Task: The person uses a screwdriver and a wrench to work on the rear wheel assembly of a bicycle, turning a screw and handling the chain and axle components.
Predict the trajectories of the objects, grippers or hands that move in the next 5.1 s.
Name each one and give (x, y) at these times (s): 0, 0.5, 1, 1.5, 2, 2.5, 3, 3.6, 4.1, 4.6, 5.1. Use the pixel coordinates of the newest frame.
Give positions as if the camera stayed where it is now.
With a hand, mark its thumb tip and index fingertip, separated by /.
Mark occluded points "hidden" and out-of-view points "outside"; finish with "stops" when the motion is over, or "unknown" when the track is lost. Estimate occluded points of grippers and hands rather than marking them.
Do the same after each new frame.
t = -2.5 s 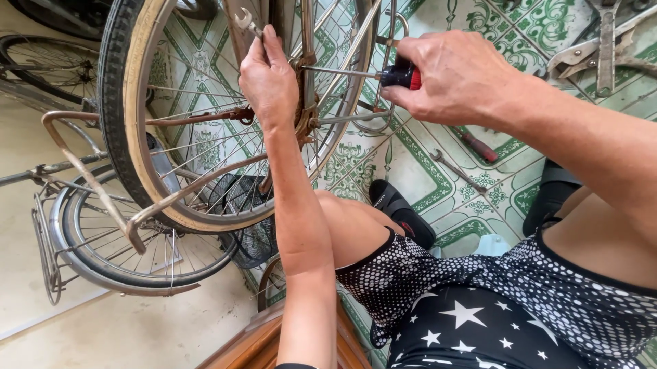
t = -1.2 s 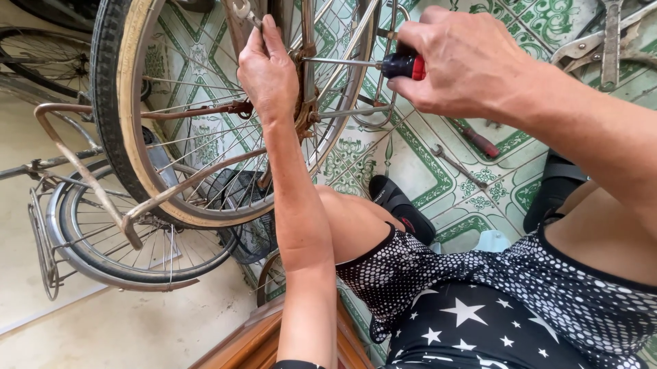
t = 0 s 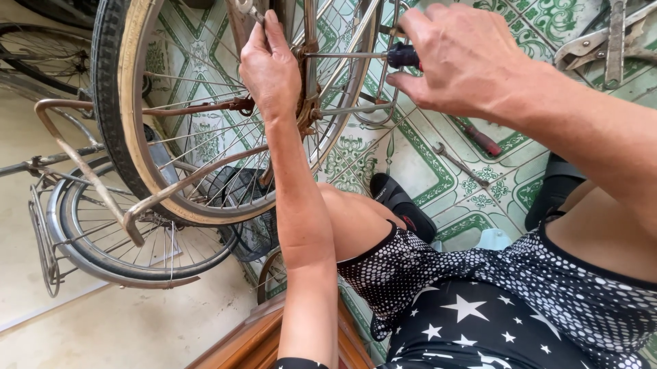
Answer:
screwdriver with red and black handle: (390, 56) (391, 56) (393, 54) (413, 40) (346, 33) (336, 29) (356, 28) (394, 73) (421, 113) (429, 124) (428, 130)
small silver open-end wrench: (258, 16) (259, 16) (259, 15) (262, 11) (267, 7) outside (282, 5) (272, 1) (277, 18) (283, 17) (278, 27)
small metal screw: (302, 54) (304, 54) (306, 53) (309, 48) (313, 45) hidden hidden hidden (400, 131) (412, 140) (412, 146)
left hand: (268, 12)/(276, 23) (269, 12)/(280, 25) (270, 12)/(281, 28) (273, 9)/(283, 21) (278, 9)/(278, 13) outside (288, 0)/(288, 2) (285, 5)/(286, 4) (283, 7)/(293, 3) (275, 4)/(293, 1) (268, 10)/(286, 5)
right hand: (398, 77)/(420, 42) (398, 75)/(426, 46) (402, 74)/(415, 34) (419, 60)/(430, 36) (318, 45)/(331, 49) (306, 40)/(316, 35) (326, 42)/(338, 39) (372, 91)/(379, 85) (403, 127)/(410, 125) (415, 138)/(422, 135) (416, 145)/(422, 140)

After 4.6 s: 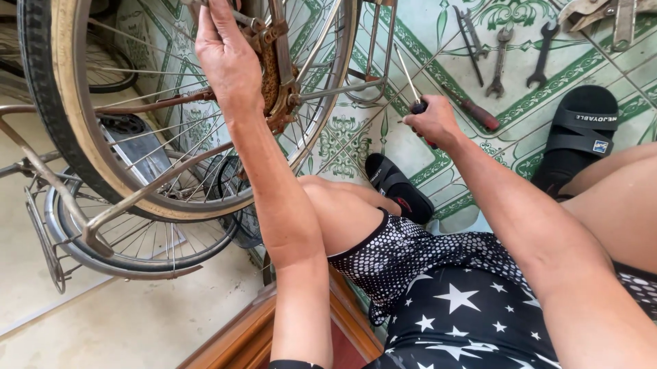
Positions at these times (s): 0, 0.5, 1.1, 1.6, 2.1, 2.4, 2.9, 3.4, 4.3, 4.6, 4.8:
screwdriver with red and black handle: (418, 103) (418, 109) (420, 112) (420, 115) (421, 124) (424, 123) (426, 160) stops
small silver open-end wrench: (230, 12) (228, 23) (229, 29) (231, 33) hidden hidden hidden hidden hidden hidden hidden
left hand: outside (210, 6)/outside (208, 10)/(233, 22) (196, 20)/(223, 16) (197, 23)/(219, 51) (185, 33)/(206, 61) (358, 142)/(354, 150) (423, 154)/(425, 147) (428, 153)/(438, 144) (426, 149)/(437, 139) (432, 151)/(443, 139)
right hand: (404, 119)/(412, 116) (406, 126)/(413, 120) (412, 129)/(420, 121) (413, 132)/(421, 123) (427, 133)/(429, 125) (436, 138)/(439, 126) (363, 57)/(363, 47) (256, 48)/(237, 28) (266, 53)/(261, 45) (296, 13)/(305, 8) (252, 55)/(253, 52)

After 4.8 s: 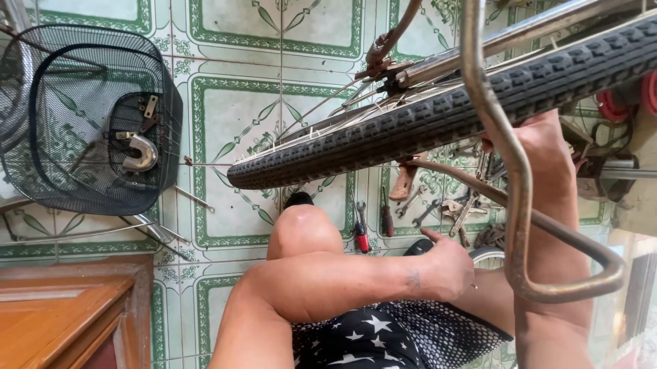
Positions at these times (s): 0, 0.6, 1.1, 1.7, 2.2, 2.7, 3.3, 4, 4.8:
left hand: (449, 286)/(449, 278) (451, 271)/(446, 267) (427, 259)/(427, 251) (411, 263)/(409, 257) (413, 263)/(410, 258) (421, 259)/(412, 258) (422, 236)/(420, 221) (429, 238)/(420, 227) (425, 245)/(416, 236)
right hand: (486, 119)/(484, 115) (481, 144)/(478, 114) (443, 180)/(460, 157) (433, 174)/(434, 160) (447, 167)/(439, 167) (441, 168)/(433, 166) (428, 222)/(429, 216) (475, 156)/(469, 156) (470, 160)/(464, 161)

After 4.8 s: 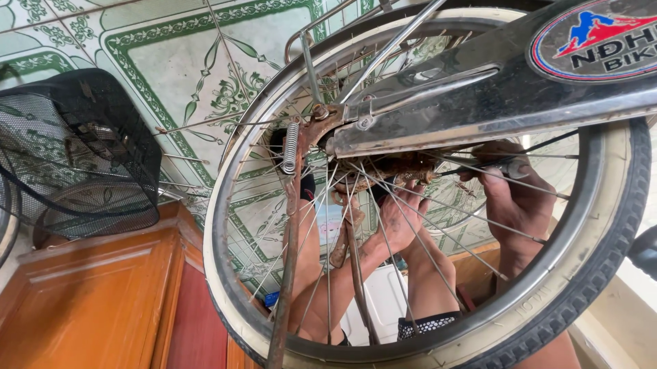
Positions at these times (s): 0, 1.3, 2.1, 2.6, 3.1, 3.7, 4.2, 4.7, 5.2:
left hand: (426, 203)/(419, 187) (430, 208)/(421, 191) (428, 205)/(416, 200) (427, 203)/(416, 200) (426, 203)/(423, 198) (431, 258)/(429, 243) (435, 196)/(430, 182) (441, 193)/(434, 180) (440, 191)/(439, 178)
right hand: (489, 171)/(483, 160) (489, 154)/(484, 148) (479, 158)/(481, 156) (479, 159)/(483, 159) (477, 154)/(479, 150) (469, 181)/(472, 173) (462, 171)/(478, 169) (471, 186)/(481, 173) (477, 191)/(477, 181)

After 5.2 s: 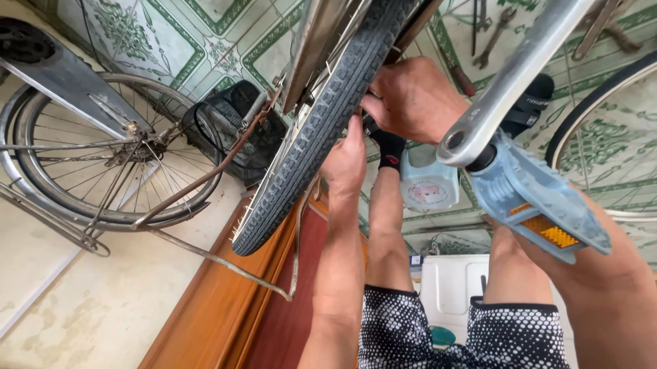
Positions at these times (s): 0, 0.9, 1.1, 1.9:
left hand: (353, 111)/(346, 100) (354, 107)/(344, 95) (359, 118)/(350, 106) (354, 121)/(335, 110)
right hand: (360, 98)/(368, 91) (371, 99)/(382, 91) (382, 111)/(394, 102) (430, 123)/(438, 110)

